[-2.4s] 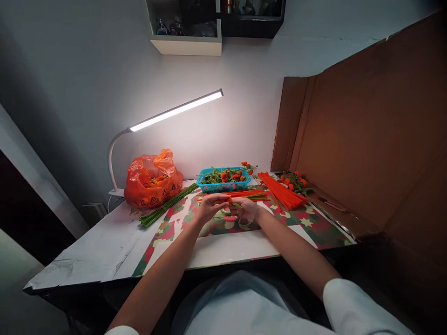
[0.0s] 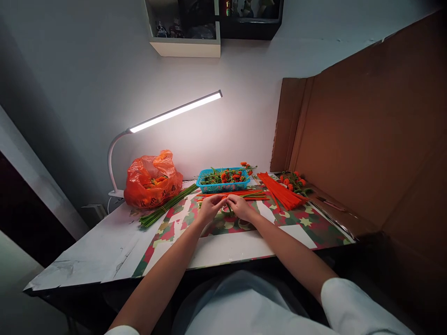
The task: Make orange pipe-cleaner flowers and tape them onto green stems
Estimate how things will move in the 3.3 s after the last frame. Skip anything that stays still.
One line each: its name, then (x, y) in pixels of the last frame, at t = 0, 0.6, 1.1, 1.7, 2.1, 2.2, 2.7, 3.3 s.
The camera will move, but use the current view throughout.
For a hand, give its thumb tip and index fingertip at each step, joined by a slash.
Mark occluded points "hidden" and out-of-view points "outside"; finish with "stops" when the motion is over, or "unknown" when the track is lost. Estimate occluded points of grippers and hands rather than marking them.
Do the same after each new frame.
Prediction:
orange pipe-cleaner flower with green stem: (227, 201) (226, 200) (227, 197) (228, 196) (235, 188) (235, 188) (236, 187) (231, 194)
left hand: (228, 200)/(230, 199) (225, 197)/(229, 199) (225, 197)/(227, 195) (222, 196)/(226, 193) (225, 205)/(229, 206) (225, 204)/(229, 204) (227, 205)/(229, 205) (222, 198)/(223, 192)
right hand: (227, 201)/(228, 207) (226, 202)/(228, 208) (226, 198)/(226, 203) (230, 194)/(230, 199) (237, 185)/(235, 191) (237, 185)/(235, 191) (238, 184)/(237, 191) (233, 192)/(232, 198)

